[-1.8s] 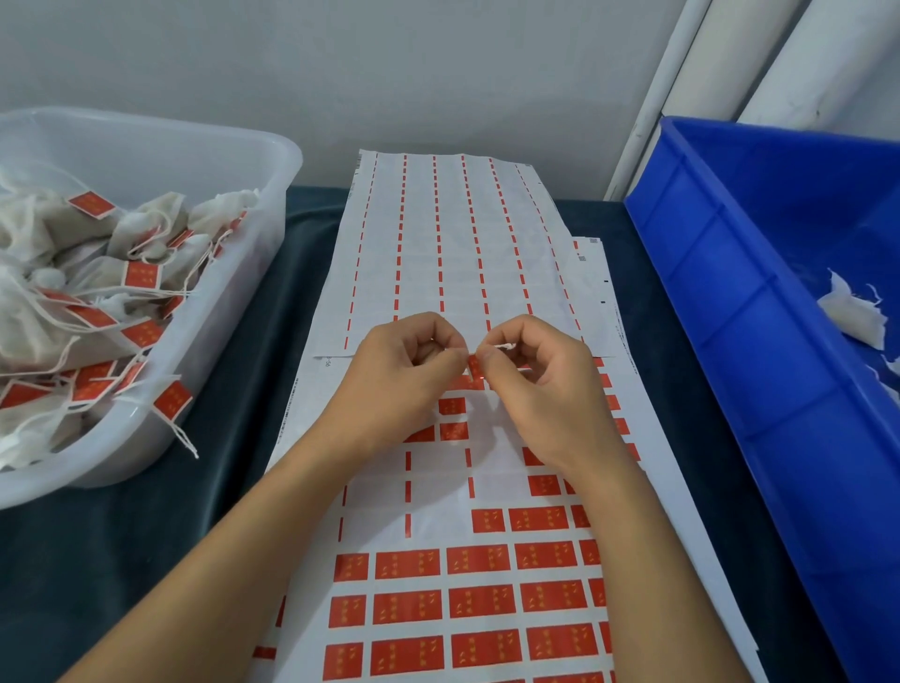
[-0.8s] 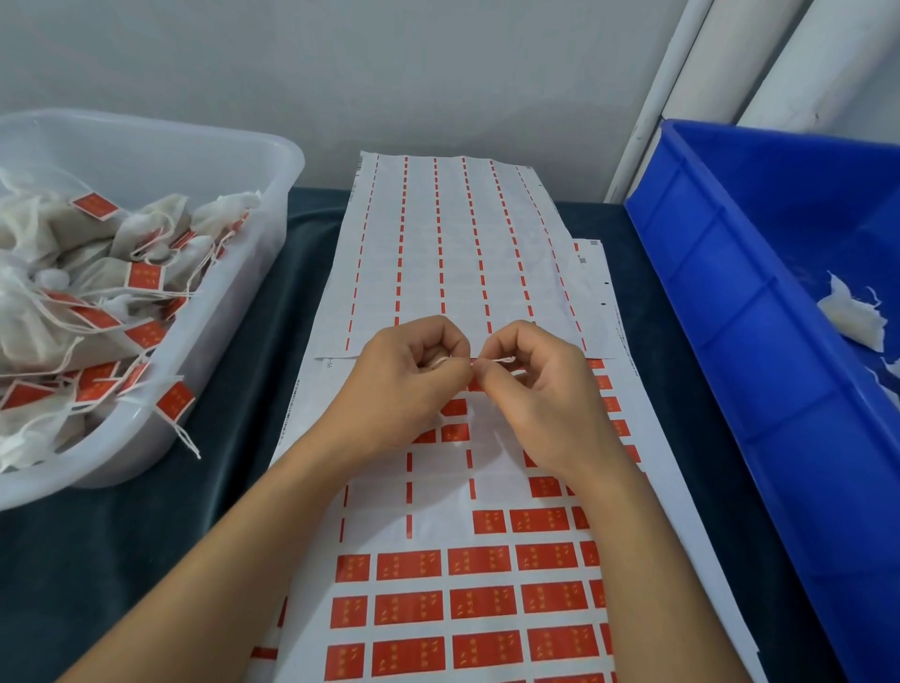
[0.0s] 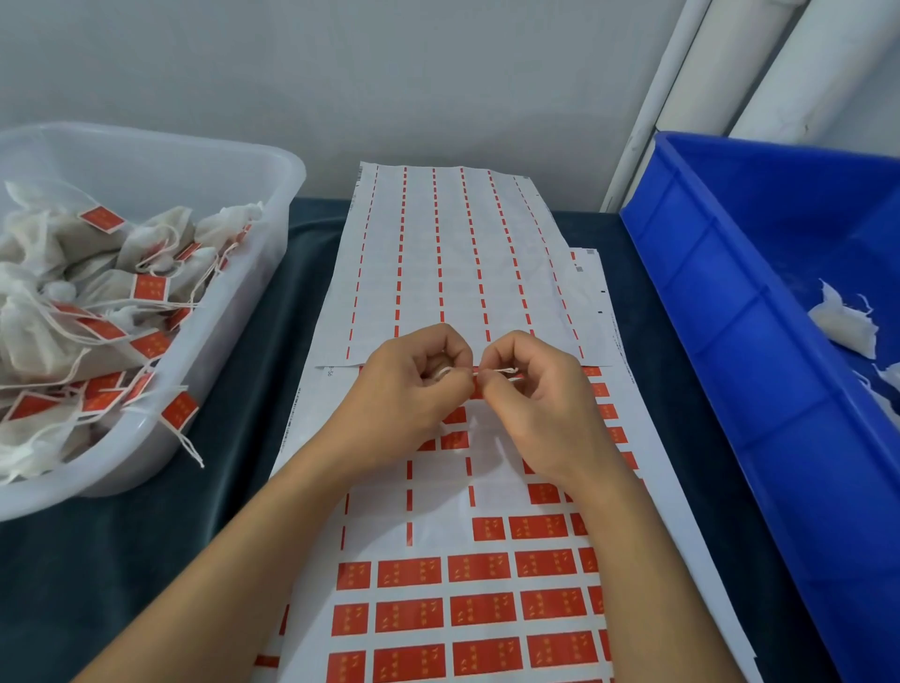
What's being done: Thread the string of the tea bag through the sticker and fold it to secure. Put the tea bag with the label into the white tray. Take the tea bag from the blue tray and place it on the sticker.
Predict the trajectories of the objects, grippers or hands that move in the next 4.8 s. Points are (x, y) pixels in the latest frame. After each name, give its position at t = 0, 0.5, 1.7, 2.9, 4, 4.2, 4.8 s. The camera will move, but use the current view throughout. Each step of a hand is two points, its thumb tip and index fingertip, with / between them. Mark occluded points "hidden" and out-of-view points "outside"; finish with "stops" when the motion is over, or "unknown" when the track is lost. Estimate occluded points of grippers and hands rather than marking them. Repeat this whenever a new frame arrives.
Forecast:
white tea bag with red label: (440, 372) (436, 365) outside (61, 342) stops
left hand: (465, 368)/(470, 382) (451, 358)/(459, 350) (45, 225)/(50, 208) (453, 396)/(460, 395) (623, 468)/(615, 387) (616, 468)/(609, 393) (607, 462)/(613, 384)
right hand: (478, 372)/(475, 377) (486, 362)/(488, 366) (94, 268)/(80, 235) (425, 419)/(434, 373) (766, 364)/(774, 357) (769, 321)/(746, 330) (796, 293)/(778, 303)

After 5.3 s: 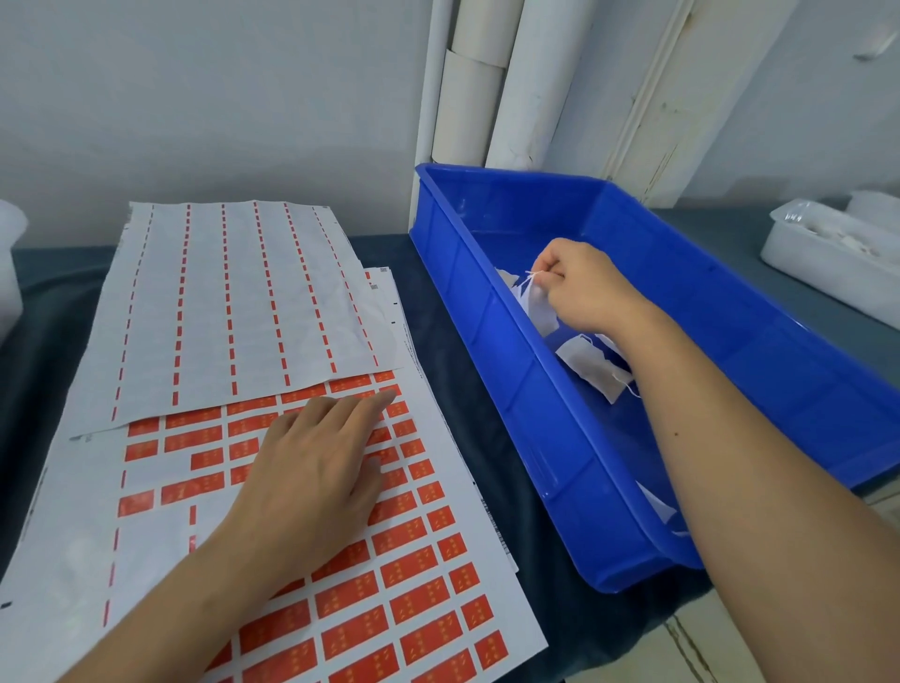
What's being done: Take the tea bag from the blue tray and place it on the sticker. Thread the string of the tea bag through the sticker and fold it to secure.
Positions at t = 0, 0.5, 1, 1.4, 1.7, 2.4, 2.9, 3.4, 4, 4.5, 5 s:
white drawstring tea bag: (536, 307) (529, 243) (244, 358) (237, 437) (242, 417) (237, 414) (237, 418) (230, 420) (232, 427) (264, 428) (267, 426)
left hand: (392, 446)/(390, 377) (389, 442)/(388, 373) (230, 350)/(227, 333) (225, 384)/(236, 420) (207, 376)/(235, 428) (204, 380)/(233, 377) (196, 391)/(235, 380) (230, 389)/(235, 394) (244, 394)/(266, 402) (279, 421)/(285, 452) (269, 418)/(286, 452)
right hand: (547, 272)/(537, 276) (563, 203)/(544, 160) (261, 308)/(235, 301) (253, 371)/(246, 364) (272, 355)/(265, 354) (213, 410)/(221, 365) (238, 391)/(239, 368) (275, 344)/(254, 346) (314, 346)/(285, 351) (366, 331)/(367, 339) (376, 320)/(365, 324)

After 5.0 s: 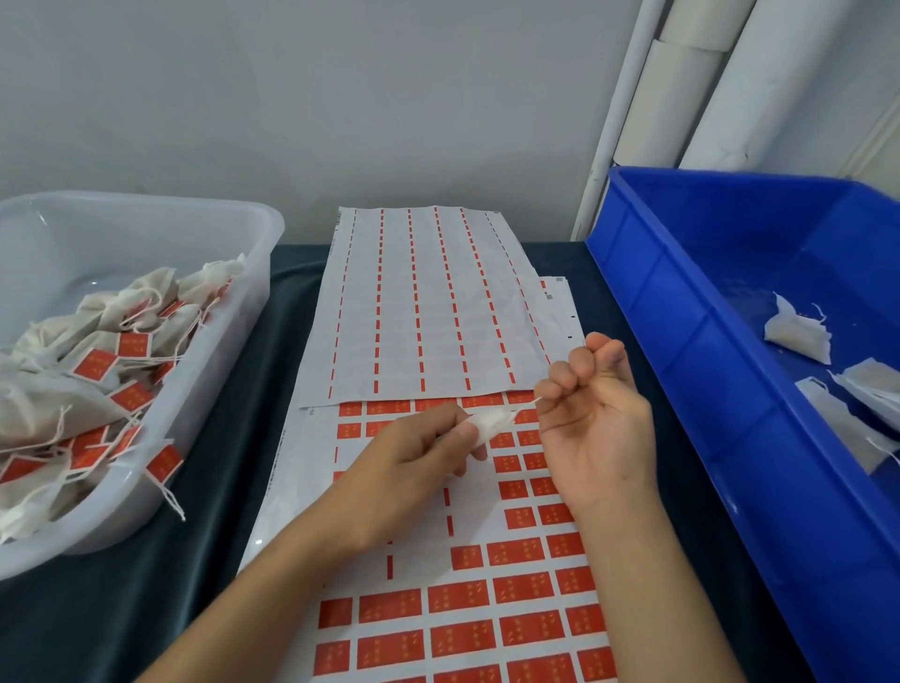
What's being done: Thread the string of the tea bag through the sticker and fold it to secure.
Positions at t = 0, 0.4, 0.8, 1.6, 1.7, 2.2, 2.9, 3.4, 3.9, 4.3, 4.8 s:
white drawstring tea bag: (471, 431) (438, 415) (434, 411) (417, 395) (418, 396) (429, 423) (437, 424) (425, 411) (413, 407) (413, 410) (419, 412)
left hand: (476, 424)/(482, 460) (443, 395)/(456, 442) (439, 388)/(454, 430) (423, 367)/(459, 367) (429, 370)/(468, 382) (463, 412)/(464, 422) (459, 416)/(461, 415) (450, 394)/(455, 397) (434, 385)/(440, 392) (436, 395)/(448, 405) (445, 392)/(454, 420)
right hand: (593, 338)/(578, 340) (562, 352)/(560, 333) (462, 378)/(450, 367) (451, 388)/(449, 392) (446, 393)/(443, 397) (447, 386)/(450, 394) (466, 372)/(459, 390) (451, 387)/(442, 399) (440, 396)/(434, 397) (446, 388)/(443, 382) (454, 389)/(452, 383)

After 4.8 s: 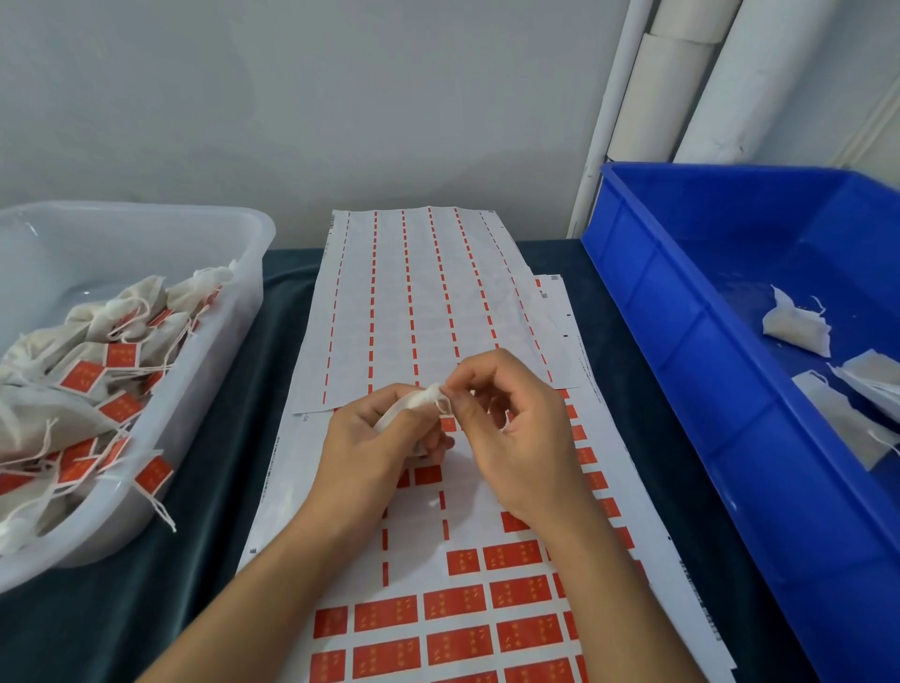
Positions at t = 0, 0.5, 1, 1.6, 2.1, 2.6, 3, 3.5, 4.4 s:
white drawstring tea bag: (411, 415) (405, 409) (409, 413) (425, 418) (433, 419) (430, 418) (443, 422) (413, 410) (372, 408)
left hand: (436, 395)/(447, 422) (425, 388)/(445, 415) (437, 389)/(447, 425) (424, 392)/(452, 392) (429, 398)/(461, 402) (436, 397)/(460, 405) (439, 403)/(468, 418) (427, 388)/(442, 385) (340, 373)/(362, 367)
right hand: (445, 391)/(443, 386) (435, 412)/(433, 393) (439, 413)/(446, 401) (473, 375)/(469, 376) (492, 372)/(499, 367) (494, 370)/(501, 370) (501, 371)/(508, 372) (480, 369)/(485, 368) (424, 445)/(418, 412)

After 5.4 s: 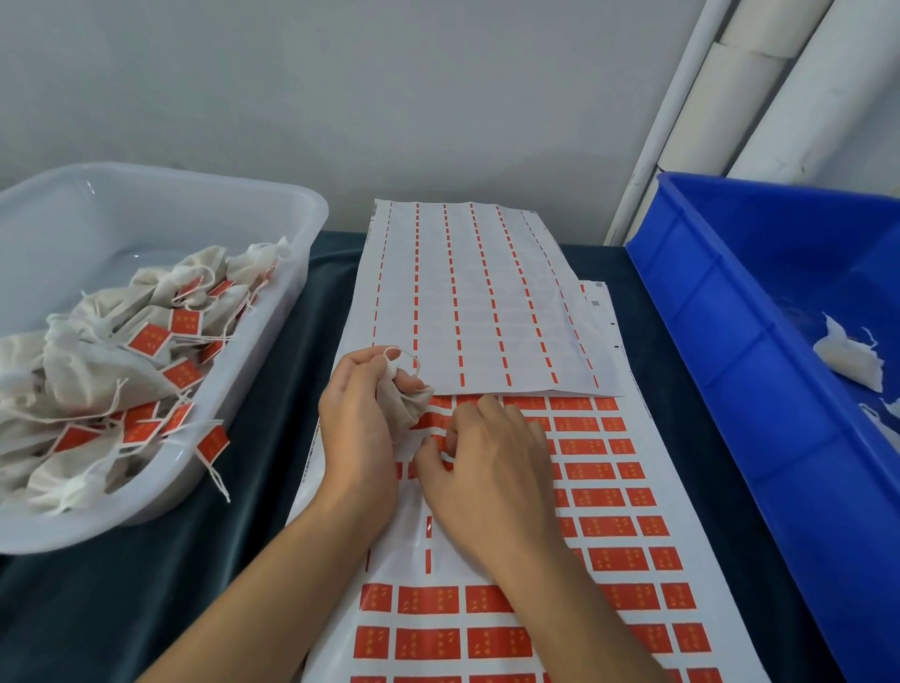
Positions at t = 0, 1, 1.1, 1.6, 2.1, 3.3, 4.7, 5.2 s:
white drawstring tea bag: (401, 403) (404, 402) (404, 401) (403, 402) (400, 397) (443, 416) (448, 457) (446, 456)
left hand: (373, 360)/(399, 351) (381, 364)/(406, 353) (382, 365)/(405, 354) (379, 363)/(403, 353) (376, 361)/(402, 347) (436, 358)/(453, 351) (477, 378)/(486, 395) (471, 374)/(482, 391)
right hand: (419, 429)/(442, 434) (425, 423)/(441, 448) (426, 422)/(443, 450) (424, 425)/(441, 442) (442, 422)/(451, 435) (536, 353)/(525, 346) (533, 350)/(536, 331) (539, 352)/(543, 334)

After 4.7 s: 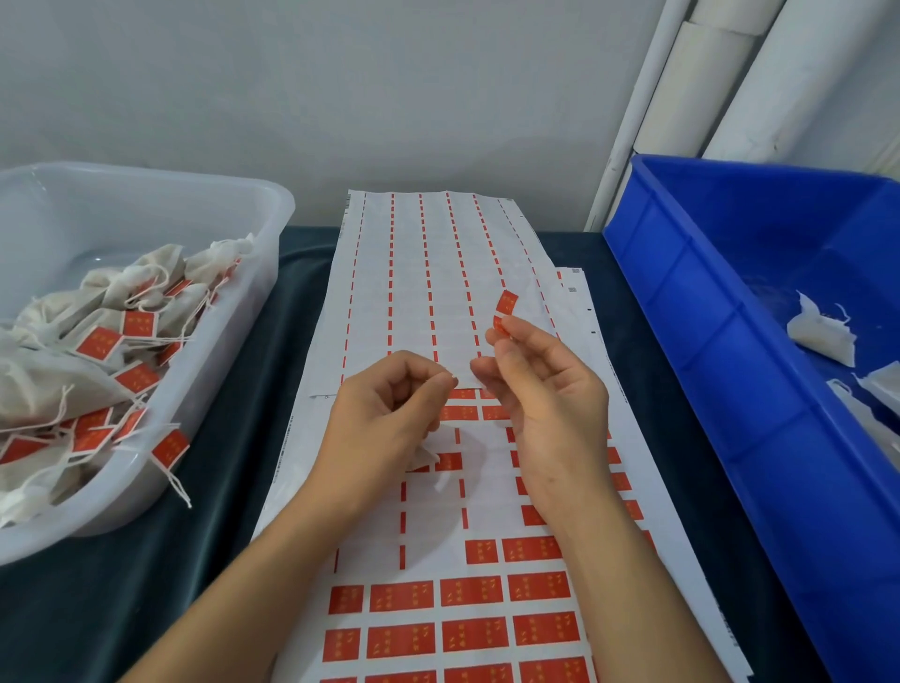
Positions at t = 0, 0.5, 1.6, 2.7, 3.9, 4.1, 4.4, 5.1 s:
white drawstring tea bag: (419, 451) (417, 450) (414, 449) (406, 447) (412, 448) (414, 448) (414, 446) (400, 408)
red sticker label: (503, 313) (503, 334) (456, 364) (437, 367) (437, 374) (439, 373) (449, 368) (439, 372)
left hand: (446, 370)/(456, 386) (441, 366)/(451, 382) (432, 361)/(453, 381) (426, 362)/(439, 385) (432, 363)/(442, 388) (435, 363)/(445, 389) (436, 363)/(447, 370) (436, 369)/(437, 353)
right hand: (502, 339)/(505, 320) (509, 341)/(513, 322) (460, 363)/(458, 364) (472, 357)/(443, 361) (473, 360)/(446, 373) (451, 369)/(438, 378) (460, 365)/(454, 373) (455, 374)/(449, 367)

